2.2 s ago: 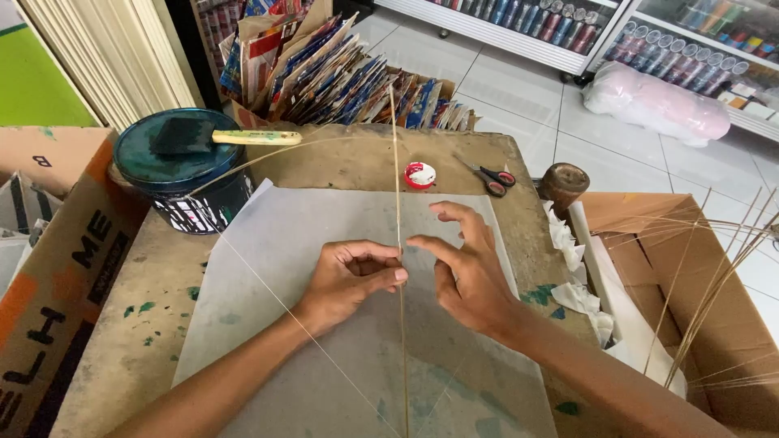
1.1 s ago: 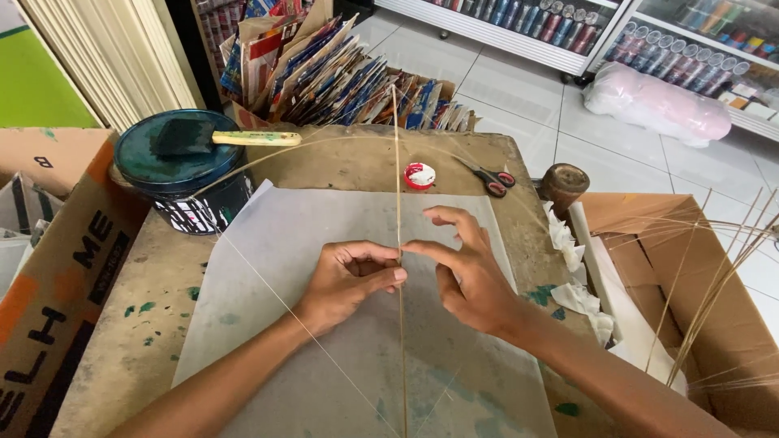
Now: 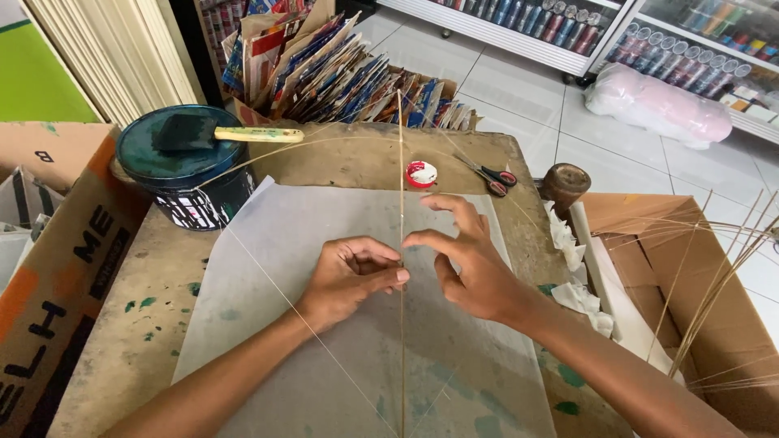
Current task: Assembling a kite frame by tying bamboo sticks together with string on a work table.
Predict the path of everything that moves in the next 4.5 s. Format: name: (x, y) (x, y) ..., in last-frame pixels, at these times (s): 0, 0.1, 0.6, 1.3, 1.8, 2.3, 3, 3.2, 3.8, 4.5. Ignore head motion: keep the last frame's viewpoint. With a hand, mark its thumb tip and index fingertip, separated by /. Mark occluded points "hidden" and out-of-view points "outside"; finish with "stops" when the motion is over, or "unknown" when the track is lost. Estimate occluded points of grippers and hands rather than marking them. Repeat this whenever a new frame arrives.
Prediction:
bamboo and string kite frame: (403, 246) (402, 248) (402, 244) (401, 246) (400, 249) (400, 246) (402, 255) (407, 267) (426, 251) (426, 234)
left hand: (407, 277)/(400, 259) (406, 276)/(393, 257) (408, 276)/(373, 243) (408, 278)/(373, 244) (407, 280)/(374, 245) (407, 278)/(373, 246) (406, 274)/(376, 254) (411, 277)/(382, 265) (395, 265)/(391, 260) (413, 325)/(419, 301)
right hand: (447, 258)/(404, 247) (445, 259)/(405, 243) (441, 245)/(405, 209) (445, 274)/(398, 254) (447, 267)/(395, 250) (450, 271)/(397, 246) (408, 308)/(424, 244) (403, 324)/(422, 256) (421, 294)/(448, 240) (414, 275)/(441, 222)

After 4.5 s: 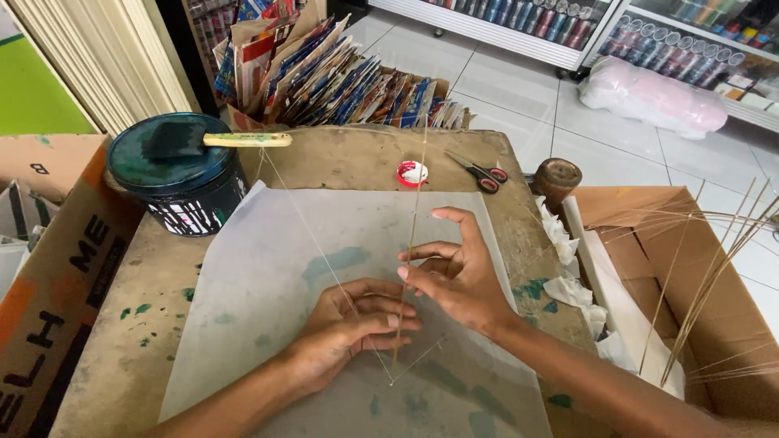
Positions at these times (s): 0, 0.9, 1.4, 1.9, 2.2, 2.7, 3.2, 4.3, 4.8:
bamboo and string kite frame: (413, 231) (418, 257) (418, 268) (413, 255) (414, 246) (416, 245) (418, 245) (424, 242) (425, 245)
left hand: (402, 321)/(409, 297) (418, 369)/(420, 334) (427, 386)/(422, 360) (422, 382)/(417, 351) (421, 375)/(419, 344) (421, 374)/(420, 343) (420, 376)/(422, 344) (425, 387)/(428, 318) (424, 389)/(428, 320)
right hand: (402, 272)/(428, 219) (415, 279)/(444, 211) (414, 292)/(437, 232) (443, 195)/(428, 177) (436, 188)/(418, 171) (442, 193)/(415, 169) (461, 207)/(437, 182) (453, 254)/(426, 233) (453, 254)/(430, 232)

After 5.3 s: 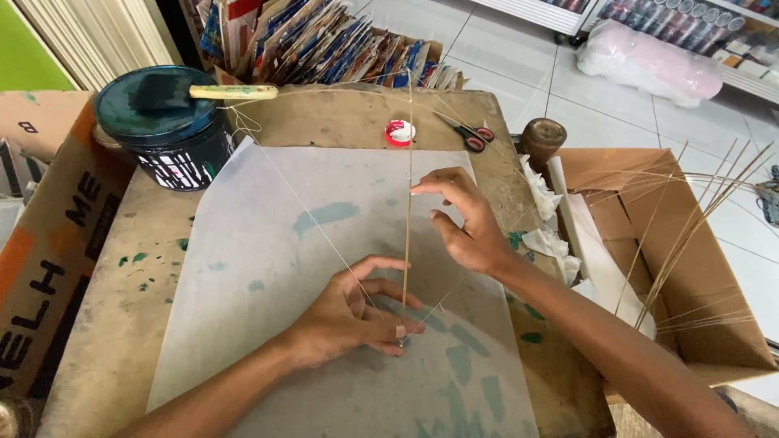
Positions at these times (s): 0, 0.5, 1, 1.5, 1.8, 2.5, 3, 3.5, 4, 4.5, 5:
right hand: (438, 214)/(411, 192) (435, 216)/(410, 198) (432, 219)/(409, 206) (432, 228)/(408, 221) (431, 234)/(407, 240) (440, 208)/(413, 179) (439, 211)/(410, 189) (436, 225)/(410, 232) (441, 209)/(410, 182) (434, 235)/(406, 237) (437, 209)/(401, 200)

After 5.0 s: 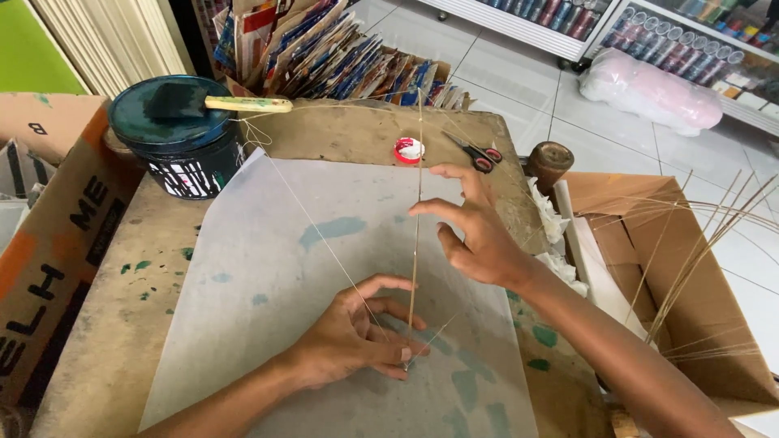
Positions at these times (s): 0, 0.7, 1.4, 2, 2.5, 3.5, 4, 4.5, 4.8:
left hand: (415, 354)/(421, 290) (412, 351)/(420, 291) (412, 349)/(418, 293) (414, 351)/(419, 298) (412, 346)/(414, 317) stops
right hand: (446, 228)/(411, 218) (442, 257)/(409, 263) (452, 266)/(415, 266) (457, 275)/(412, 277) (453, 262)/(413, 267) (450, 236)/(423, 190) (453, 245)/(420, 213) (456, 270)/(419, 257) (457, 284)/(417, 282)

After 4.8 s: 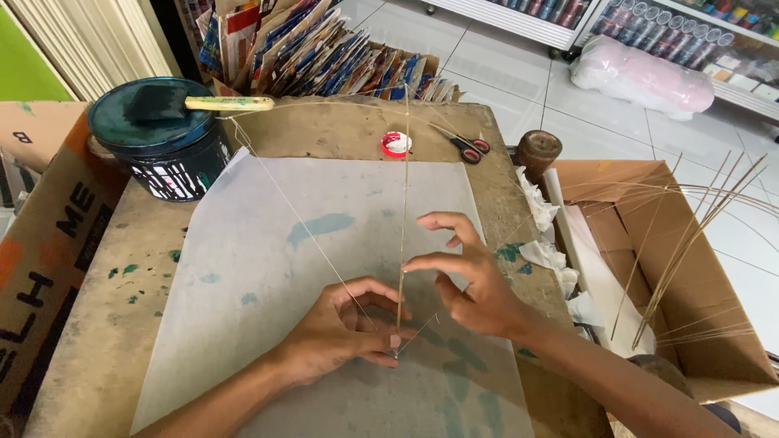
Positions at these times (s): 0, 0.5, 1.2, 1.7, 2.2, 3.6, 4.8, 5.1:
left hand: (401, 339)/(404, 308) (401, 337)/(402, 317) (401, 338)/(404, 315) (400, 334)/(403, 314) (400, 335)/(402, 315) (401, 332)/(403, 314) (404, 340)/(404, 308) (396, 364)/(402, 318)
right hand: (445, 274)/(404, 274) (451, 273)/(400, 267) (450, 273)/(399, 282) (451, 266)/(399, 262) (457, 254)/(401, 241) (431, 165)/(411, 138) (423, 282)/(413, 287) (422, 298)/(404, 310)

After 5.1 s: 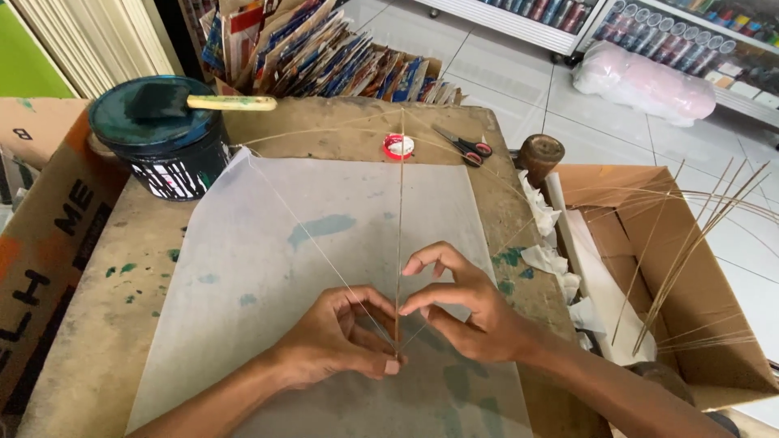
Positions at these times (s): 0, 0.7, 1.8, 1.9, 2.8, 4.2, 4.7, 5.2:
left hand: (394, 371)/(401, 324) (402, 365)/(396, 348) (397, 359)/(397, 341) (397, 359)/(397, 341) (397, 361)/(397, 343) stops
right hand: (421, 304)/(403, 316) (421, 315)/(397, 317) (433, 297)/(396, 283) (431, 309)/(392, 298) (441, 284)/(400, 258) (433, 327)/(387, 307) (432, 333)/(390, 318) (433, 307)/(390, 287)

